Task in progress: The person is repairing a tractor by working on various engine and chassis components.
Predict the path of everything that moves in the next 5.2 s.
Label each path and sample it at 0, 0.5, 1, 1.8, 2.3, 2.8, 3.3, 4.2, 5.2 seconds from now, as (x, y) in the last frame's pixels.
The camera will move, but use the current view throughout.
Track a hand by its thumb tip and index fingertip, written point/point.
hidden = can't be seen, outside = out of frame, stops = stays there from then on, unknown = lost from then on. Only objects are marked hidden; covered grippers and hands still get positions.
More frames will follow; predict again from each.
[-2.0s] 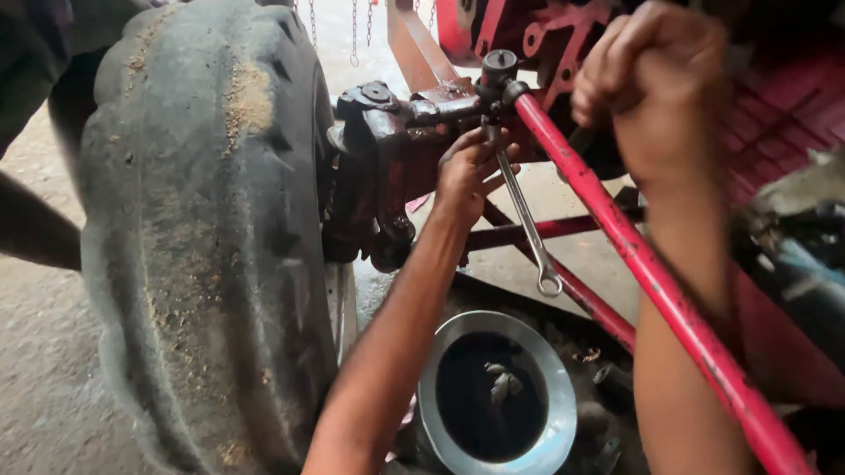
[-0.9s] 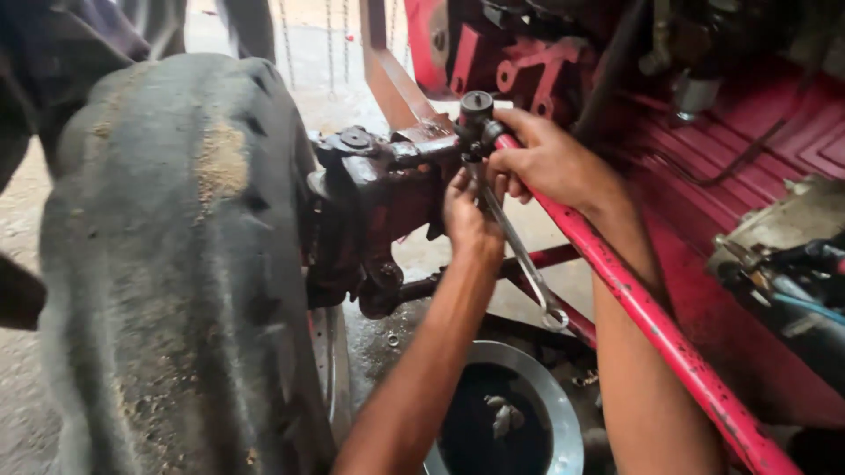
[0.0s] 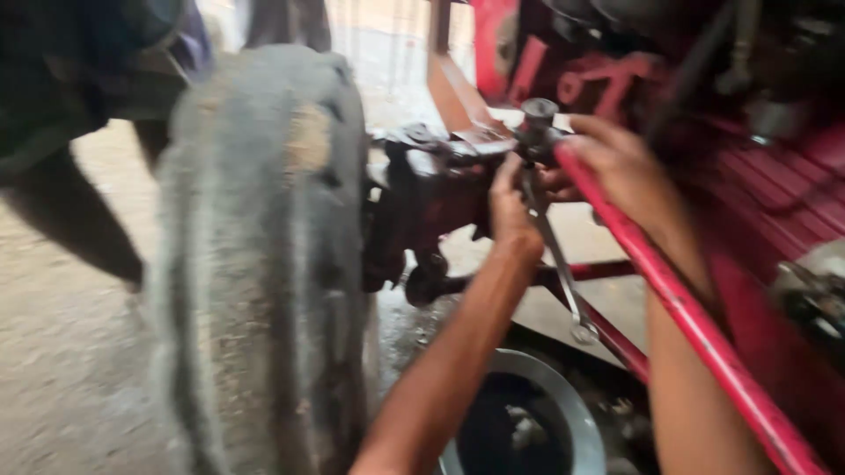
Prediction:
silver ring spanner: (556, 253) (544, 243) (537, 245) (504, 245) (512, 244) (561, 241) (546, 231) (501, 241) (500, 242)
left hand: (514, 162)/(531, 167) (505, 170)/(518, 164) (494, 171)/(501, 164) (507, 170)/(520, 165) (505, 168)/(519, 163) (496, 177)/(508, 172) (498, 170)/(512, 161) stops
right hand: (577, 147)/(561, 129) (539, 257)/(534, 254) (536, 261)/(526, 247) (500, 261)/(491, 254) (516, 261)/(502, 252) (588, 263)/(577, 264) (559, 279)/(551, 262) (514, 272)/(500, 268) (508, 226)/(509, 232)

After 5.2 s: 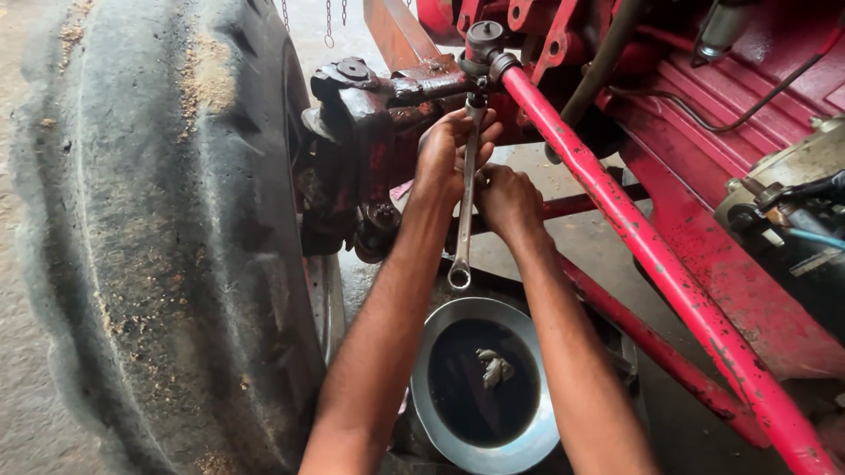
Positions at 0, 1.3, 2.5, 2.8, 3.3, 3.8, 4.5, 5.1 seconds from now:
silver ring spanner: (467, 194) (535, 170) (465, 193) (466, 194) (543, 179) (559, 158) (544, 172) (465, 201)
right hand: (474, 175)/(476, 182) (562, 195)/(547, 205) (461, 217)/(451, 216) (468, 218)/(451, 201) (585, 206)/(567, 214) (615, 193)/(604, 200) (588, 202)/(572, 200) (454, 256)/(448, 262)

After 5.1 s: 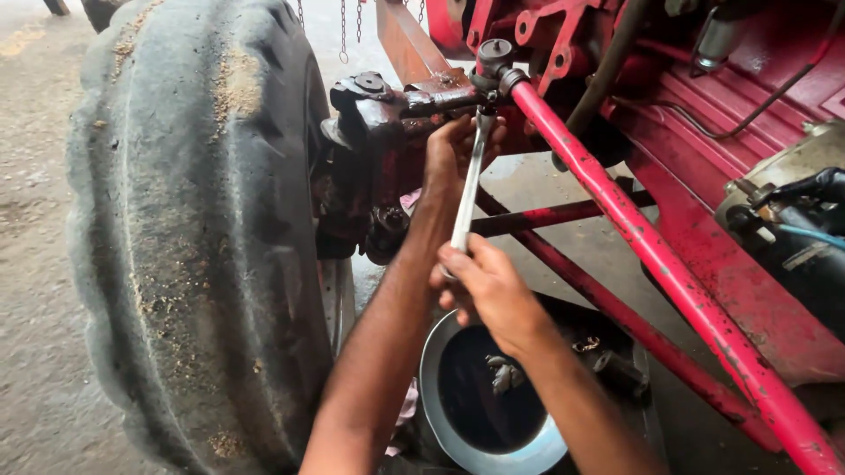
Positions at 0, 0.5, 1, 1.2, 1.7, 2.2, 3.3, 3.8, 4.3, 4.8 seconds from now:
silver ring spanner: (467, 201) (510, 193) (470, 193) (537, 170) (456, 184) (496, 194) (512, 186) (548, 152) (476, 192) (518, 178)
left hand: (462, 114)/(488, 113) (462, 117)/(482, 113) (460, 104)/(490, 107) (462, 117)/(483, 113) (461, 110)/(490, 116) (459, 112)/(486, 111) (442, 111)/(468, 103) (438, 87)/(466, 105) (439, 86)/(464, 101) (437, 86)/(465, 98)
right hand: (454, 252)/(449, 258) (537, 242)/(525, 255) (476, 223)/(459, 221) (575, 210)/(556, 217) (438, 205)/(427, 208) (498, 221)/(482, 219) (505, 239)/(516, 219) (594, 182)/(597, 177) (456, 239)/(464, 230) (500, 196)/(513, 206)

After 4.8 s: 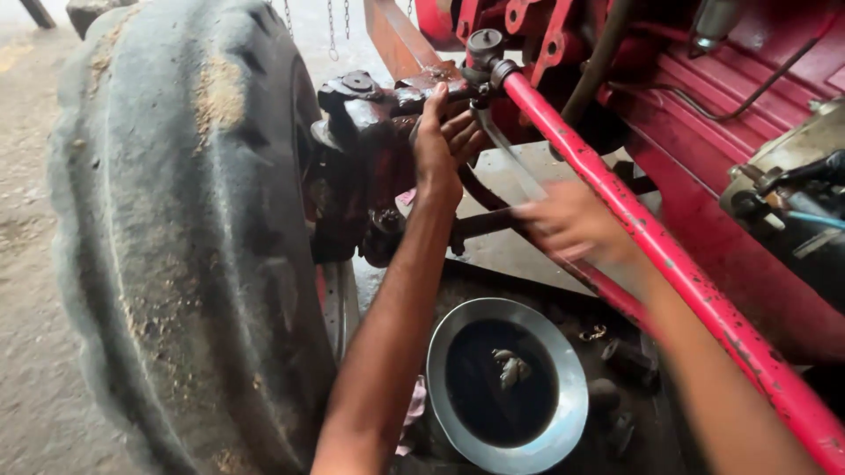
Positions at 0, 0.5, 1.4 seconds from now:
silver ring spanner: (524, 178) (546, 136) (525, 181)
right hand: (507, 197)/(520, 206) (546, 157)/(575, 166) (504, 171)/(508, 181)

